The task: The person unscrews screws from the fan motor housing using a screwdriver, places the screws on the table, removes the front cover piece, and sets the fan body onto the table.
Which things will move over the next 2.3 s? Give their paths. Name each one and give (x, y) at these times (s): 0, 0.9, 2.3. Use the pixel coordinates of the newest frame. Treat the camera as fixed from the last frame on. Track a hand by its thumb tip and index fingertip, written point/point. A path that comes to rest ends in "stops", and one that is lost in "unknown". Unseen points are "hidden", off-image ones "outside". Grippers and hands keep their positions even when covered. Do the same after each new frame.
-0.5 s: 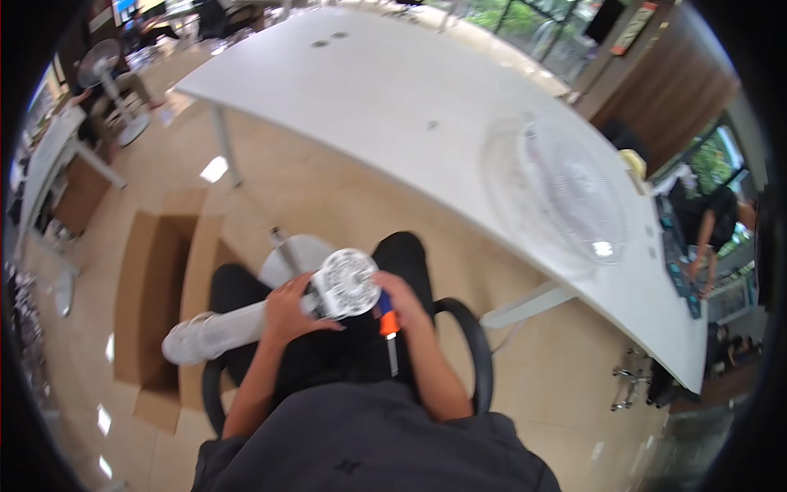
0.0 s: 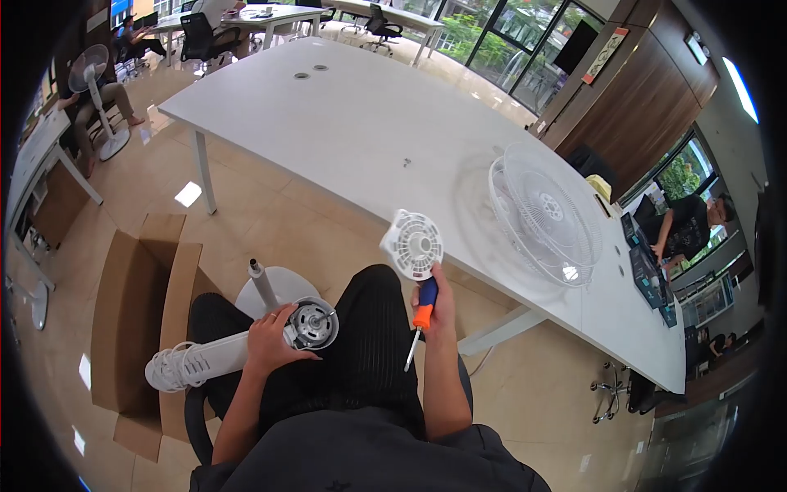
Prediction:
white fan body with motor: (231, 354) (228, 358) (245, 121)
round white vented motor cover: (413, 244) (456, 224) (488, 210)
blue and orange screwdriver: (422, 317) (434, 276) (413, 338)
left hand: (317, 357)/(293, 308) (313, 363)/(294, 314) (309, 130)/(309, 99)
right hand: (436, 265)/(420, 269) (457, 242)/(442, 243) (405, 292)/(381, 300)

